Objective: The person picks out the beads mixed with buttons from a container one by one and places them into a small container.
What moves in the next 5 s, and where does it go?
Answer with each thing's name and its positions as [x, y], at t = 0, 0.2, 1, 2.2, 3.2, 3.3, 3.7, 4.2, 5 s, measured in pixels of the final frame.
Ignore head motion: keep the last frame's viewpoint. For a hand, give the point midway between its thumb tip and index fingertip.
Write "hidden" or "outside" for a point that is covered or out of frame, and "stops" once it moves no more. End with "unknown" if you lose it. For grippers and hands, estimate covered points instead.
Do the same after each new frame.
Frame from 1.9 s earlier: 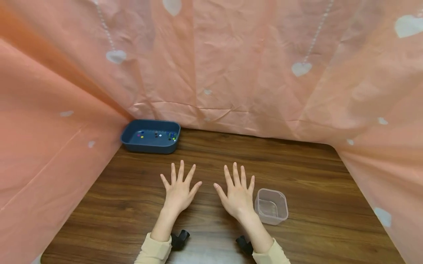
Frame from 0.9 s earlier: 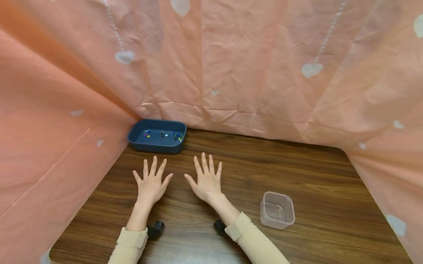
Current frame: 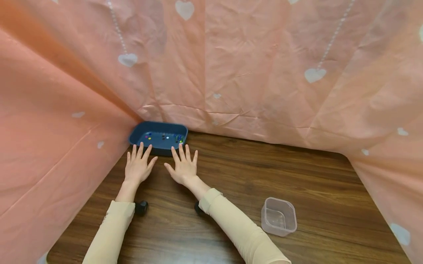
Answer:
blue plastic tray: [159, 138] [159, 138] [159, 138] [162, 142] [168, 147] [169, 148] [171, 150] [175, 152] [182, 158]
left hand: [157, 152] [156, 148] [152, 146] [156, 151] [164, 159] unknown

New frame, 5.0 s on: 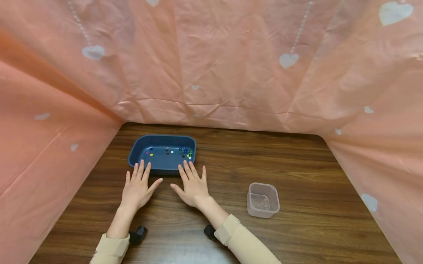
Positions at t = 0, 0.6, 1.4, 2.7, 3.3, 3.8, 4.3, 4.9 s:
blue plastic tray: [163, 154] [168, 158] [178, 164] [194, 178] [198, 183] stops

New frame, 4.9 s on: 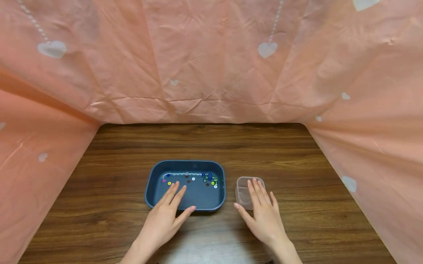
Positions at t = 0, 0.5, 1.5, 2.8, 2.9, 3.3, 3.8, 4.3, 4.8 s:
left hand: [194, 197] [195, 187] [204, 180] [210, 180] [210, 180] [210, 181] stops
right hand: [246, 192] [254, 189] unknown

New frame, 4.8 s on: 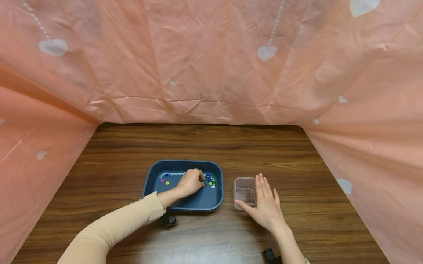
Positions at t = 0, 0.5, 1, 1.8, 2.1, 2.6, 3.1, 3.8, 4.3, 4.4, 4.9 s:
green glass bead: [204, 181] [204, 182] [208, 182] [215, 180] [218, 179] [226, 180] [234, 181] [240, 181] stops
left hand: [209, 183] [209, 184] [213, 183] [220, 181] [224, 181] [232, 181] [239, 182] [246, 183] stops

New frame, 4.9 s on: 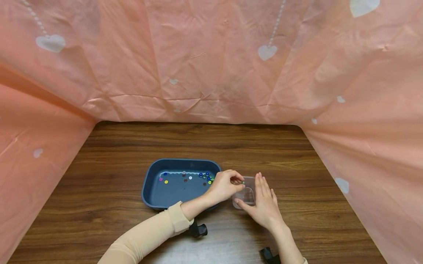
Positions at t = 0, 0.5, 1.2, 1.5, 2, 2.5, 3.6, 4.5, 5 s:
green glass bead: [243, 183] [252, 199] stops
left hand: [248, 183] [248, 182] [246, 179] [245, 178] [242, 176] [238, 175] [226, 173] [214, 173] [208, 173]

